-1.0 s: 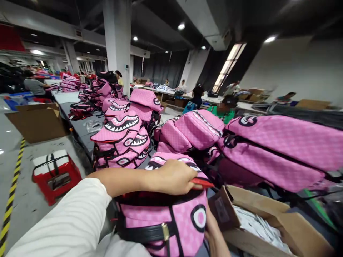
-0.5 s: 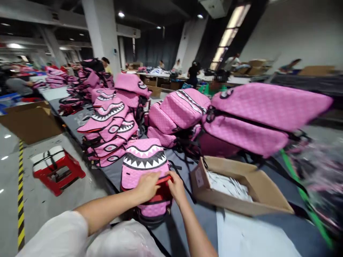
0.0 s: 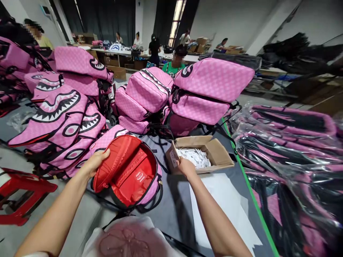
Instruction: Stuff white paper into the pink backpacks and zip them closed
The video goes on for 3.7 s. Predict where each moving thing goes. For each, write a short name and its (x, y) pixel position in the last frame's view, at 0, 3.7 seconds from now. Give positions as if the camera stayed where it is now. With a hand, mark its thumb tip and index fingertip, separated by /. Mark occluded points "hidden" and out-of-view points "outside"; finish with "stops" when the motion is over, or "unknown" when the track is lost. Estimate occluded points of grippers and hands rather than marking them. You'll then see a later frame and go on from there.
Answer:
right hand: (178, 161)/(179, 160) (140, 146)/(140, 148)

